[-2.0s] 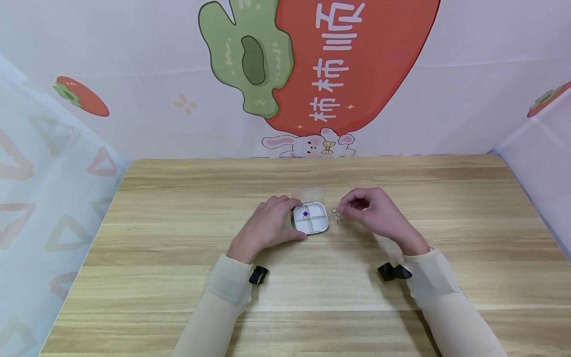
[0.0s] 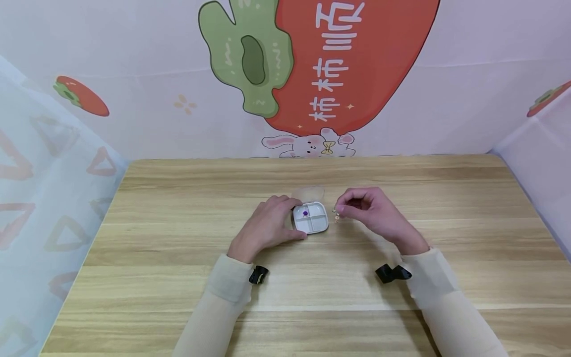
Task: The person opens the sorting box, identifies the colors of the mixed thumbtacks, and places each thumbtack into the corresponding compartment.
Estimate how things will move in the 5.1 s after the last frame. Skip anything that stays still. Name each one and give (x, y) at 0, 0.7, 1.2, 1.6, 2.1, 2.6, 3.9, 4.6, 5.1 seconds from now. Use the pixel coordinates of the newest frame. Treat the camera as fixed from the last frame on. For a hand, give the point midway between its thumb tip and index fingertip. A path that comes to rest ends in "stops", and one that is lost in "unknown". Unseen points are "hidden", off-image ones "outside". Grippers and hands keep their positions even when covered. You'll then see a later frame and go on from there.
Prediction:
yellow thumbtack: (335, 209) (329, 210) (328, 212) (325, 213) stops
right hand: (333, 210) (328, 213) (326, 214) (324, 216) (326, 218) (325, 221) (327, 218) (342, 209) (349, 209)

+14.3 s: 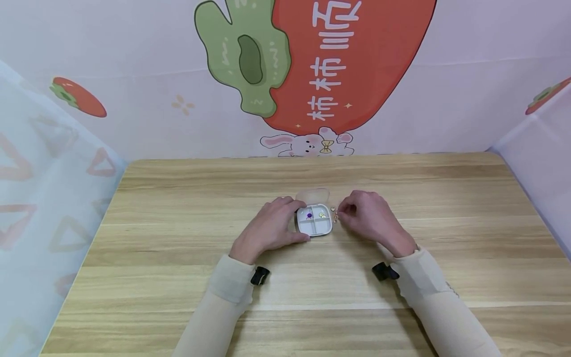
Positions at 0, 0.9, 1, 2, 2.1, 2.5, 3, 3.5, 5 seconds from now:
peach thumbtack: (335, 220) (336, 220) (336, 220) (333, 216) (333, 216) (334, 215) (334, 213) (324, 215) (313, 229)
right hand: (337, 215) (335, 220) (335, 220) (330, 215) (330, 215) (333, 213) (333, 214) (322, 216) (312, 229)

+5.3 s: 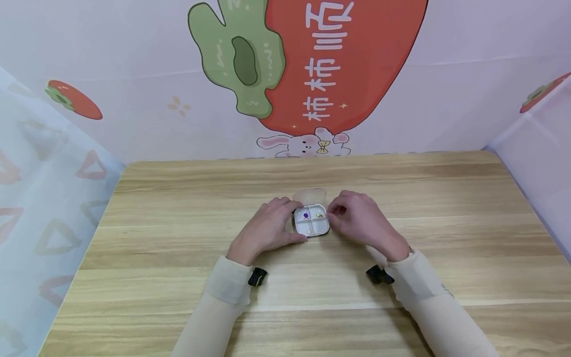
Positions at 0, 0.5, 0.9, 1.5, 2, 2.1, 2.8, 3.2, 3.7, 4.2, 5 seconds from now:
peach thumbtack: hidden (333, 217) (333, 217) (333, 217) (333, 217) (333, 217) (329, 214) (325, 216) (328, 214) (328, 213) (317, 218)

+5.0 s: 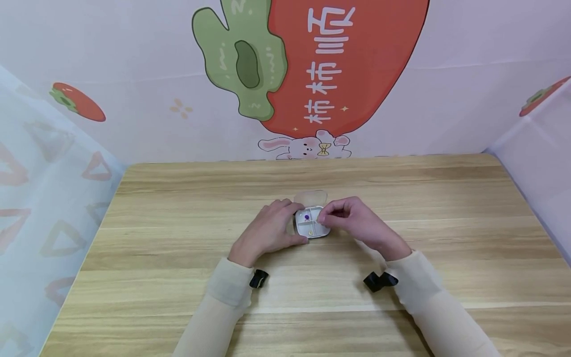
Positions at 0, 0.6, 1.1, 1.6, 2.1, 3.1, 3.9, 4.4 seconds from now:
peach thumbtack: (318, 220) (312, 225) stops
right hand: (316, 221) (309, 229) (309, 230) (309, 230) (309, 231) (334, 213) stops

